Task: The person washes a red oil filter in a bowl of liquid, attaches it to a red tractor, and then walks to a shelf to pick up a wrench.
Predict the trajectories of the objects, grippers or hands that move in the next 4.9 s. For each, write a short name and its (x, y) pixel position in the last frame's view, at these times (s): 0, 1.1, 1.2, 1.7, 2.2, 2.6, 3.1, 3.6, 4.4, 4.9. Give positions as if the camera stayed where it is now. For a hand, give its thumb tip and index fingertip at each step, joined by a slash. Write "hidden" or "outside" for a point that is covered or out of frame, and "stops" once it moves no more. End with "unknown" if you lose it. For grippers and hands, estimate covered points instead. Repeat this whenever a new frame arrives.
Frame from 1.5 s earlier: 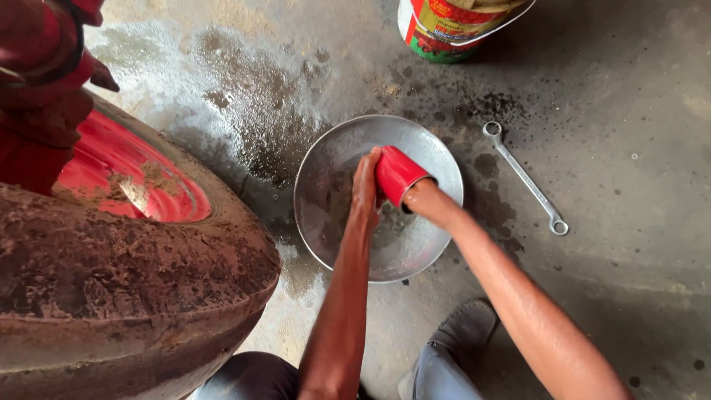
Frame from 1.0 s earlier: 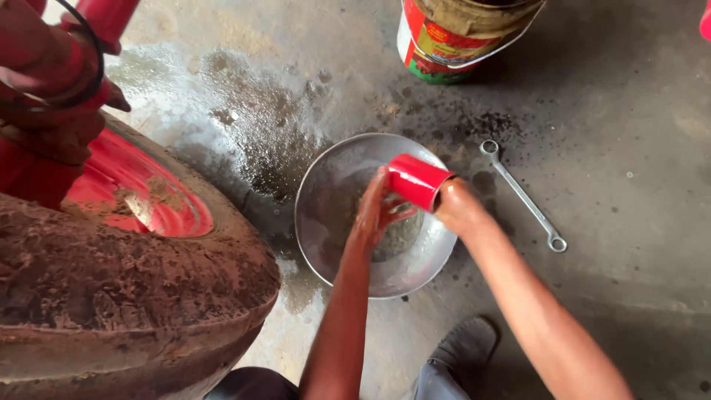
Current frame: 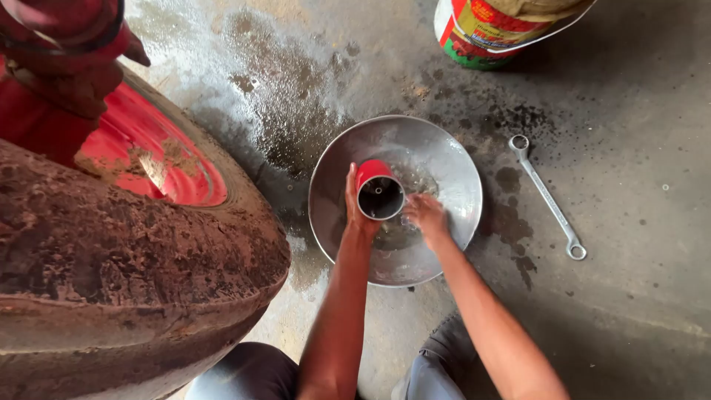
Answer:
red cylindrical oil filter housing: (378, 191) (399, 183) (399, 181) (403, 185) (406, 179) (407, 183) (385, 173) (370, 190) (383, 188) (413, 183)
left hand: (349, 166)/(379, 165) (380, 161)/(398, 177) (383, 160)/(399, 180) (387, 161)/(401, 176) (378, 153)/(393, 164) (387, 150)/(397, 167) (388, 145)/(362, 138) (339, 166)/(364, 167) (356, 167)/(379, 167) (359, 169)/(370, 172)
right hand: (415, 194)/(412, 195) (404, 207)/(397, 206) (402, 204)/(395, 203) (399, 204)/(391, 194) (402, 192)/(393, 186) (400, 190)/(391, 191) (447, 198)/(437, 194) (412, 185)/(408, 187) (399, 183)/(398, 164) (432, 172)/(433, 157)

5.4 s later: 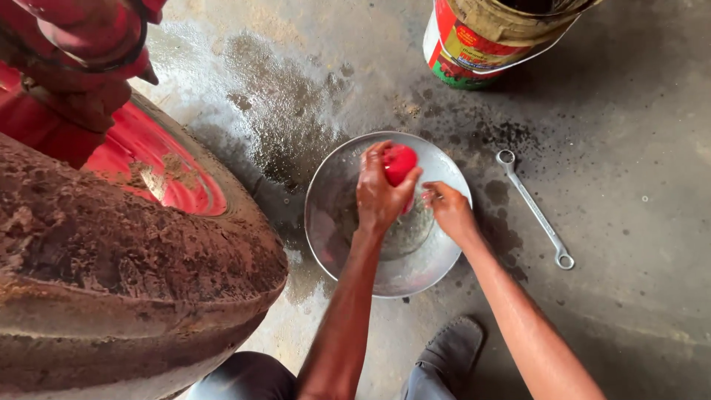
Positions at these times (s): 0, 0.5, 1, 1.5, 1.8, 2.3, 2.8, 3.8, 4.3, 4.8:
red cylindrical oil filter housing: (400, 168) (384, 160) (360, 191) (372, 191) (379, 191) (421, 177) (409, 182) (409, 173) (399, 159) (369, 168)
left hand: (416, 167)/(384, 142) (352, 147)/(347, 135) (331, 184)/(356, 174) (345, 178)/(367, 173) (351, 174)/(377, 170) (365, 178)/(375, 180) (371, 179)/(377, 183) (367, 174)/(385, 177) (418, 162)/(376, 127) (335, 154)/(352, 148)
right hand: (433, 198)/(422, 185) (440, 187)/(439, 183) (396, 176)/(383, 185) (384, 182)/(376, 171) (393, 189)/(391, 169) (440, 176)/(441, 165) (428, 178)/(421, 161) (430, 183)/(429, 164) (414, 197)/(410, 190) (446, 193)/(445, 183)

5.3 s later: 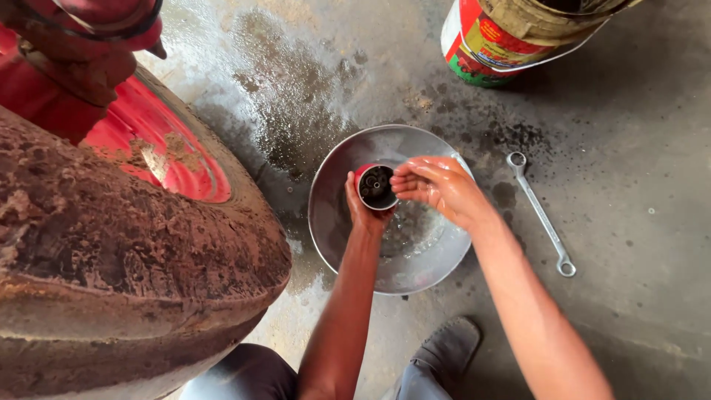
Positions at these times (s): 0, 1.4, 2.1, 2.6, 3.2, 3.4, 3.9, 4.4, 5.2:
red cylindrical oil filter housing: (377, 186) (384, 187) (406, 183) (419, 189) (411, 178) (415, 178) (423, 177) (426, 176) (404, 161)
left hand: (348, 175)/(376, 171) (351, 175)/(373, 169) (385, 164)/(399, 177) (400, 167)/(405, 178) (380, 148)/(392, 146) (383, 140)/(397, 146) (394, 136)/(402, 149) (401, 133)/(405, 145) (397, 134)/(379, 129)
right hand: (418, 166)/(406, 174) (396, 162)/(395, 166) (406, 210)/(402, 207) (413, 205)/(405, 204) (407, 196)/(402, 191) (408, 193)/(405, 191) (415, 194)/(410, 190) (420, 186)/(414, 181) (435, 201)/(422, 194)

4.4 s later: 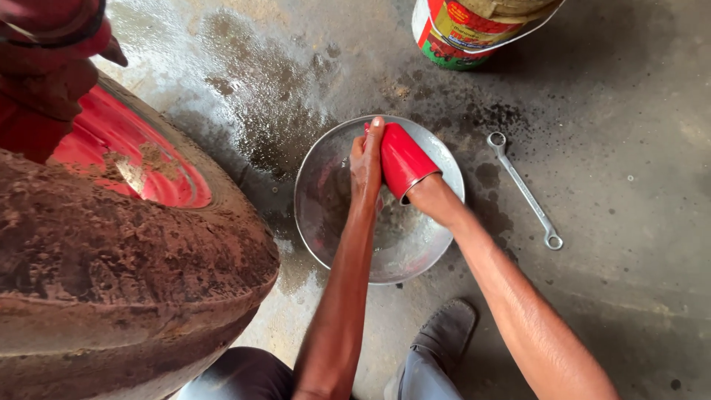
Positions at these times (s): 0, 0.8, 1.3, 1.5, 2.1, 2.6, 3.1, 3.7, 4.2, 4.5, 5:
red cylindrical oil filter housing: (407, 162) (383, 150) (380, 145) (348, 168) (357, 178) (361, 175) (360, 178) (366, 178) (398, 159) (412, 170) (390, 173)
left hand: (377, 121)/(384, 133) (374, 123)/(356, 120) (356, 133)/(340, 125) (316, 158)/(343, 145) (329, 171)/(352, 161) (329, 168)/(353, 157) (329, 173)/(354, 164) (339, 175)/(363, 170) (354, 163)/(370, 168) (360, 165)/(366, 167) (359, 160)/(380, 161)
right hand: (402, 172)/(396, 169) (419, 186)/(405, 180) (434, 173)/(432, 172) (405, 191)/(402, 191) (359, 163)/(361, 167) (418, 164)/(413, 163) (399, 154)/(389, 161) (371, 158)/(367, 150) (415, 157)/(409, 141) (429, 161)/(424, 146) (404, 168)/(399, 151)

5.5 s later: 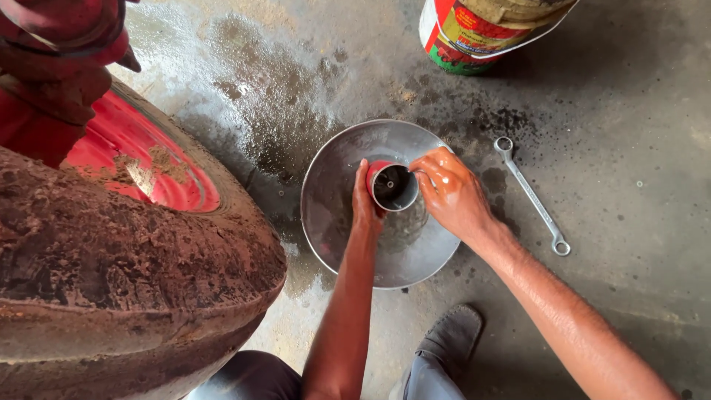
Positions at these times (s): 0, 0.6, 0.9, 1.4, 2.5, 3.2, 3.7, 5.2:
red cylindrical oil filter housing: (391, 184) (405, 178) (419, 167) (418, 172) (427, 154) (368, 168) (370, 176) (368, 185)
left hand: (362, 162)/(381, 168) (370, 169)/(395, 174) (363, 170)/(379, 174) (363, 171)/(379, 174) (446, 168)/(414, 120) (339, 159)/(371, 152) (336, 169)/(361, 164) (337, 179)/(361, 177)
right hand: (418, 177)/(414, 168) (423, 169)/(421, 157) (433, 171)/(439, 171) (438, 173)/(436, 166) (433, 184)/(422, 184) (433, 187)/(429, 188) (396, 198)/(393, 203) (406, 168)/(399, 178)

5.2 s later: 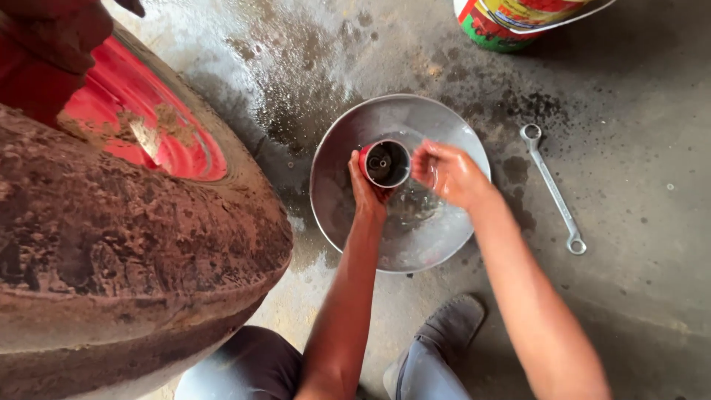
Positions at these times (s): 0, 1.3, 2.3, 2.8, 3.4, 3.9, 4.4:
red cylindrical oil filter housing: (384, 163) (387, 166) (421, 155) (426, 150) (431, 144) (420, 137) (417, 126)
left hand: (352, 154)/(377, 155) (355, 153)/(382, 159) (372, 147)/(386, 150) (373, 149)/(380, 151) (379, 143)/(389, 147) (426, 129)/(391, 102) (395, 112)/(364, 90)
right hand: (428, 149)/(420, 159) (415, 144)/(407, 153) (443, 151)/(436, 134) (447, 147)/(446, 131) (451, 143)/(455, 127) (439, 164)/(429, 162) (464, 156)/(462, 157)

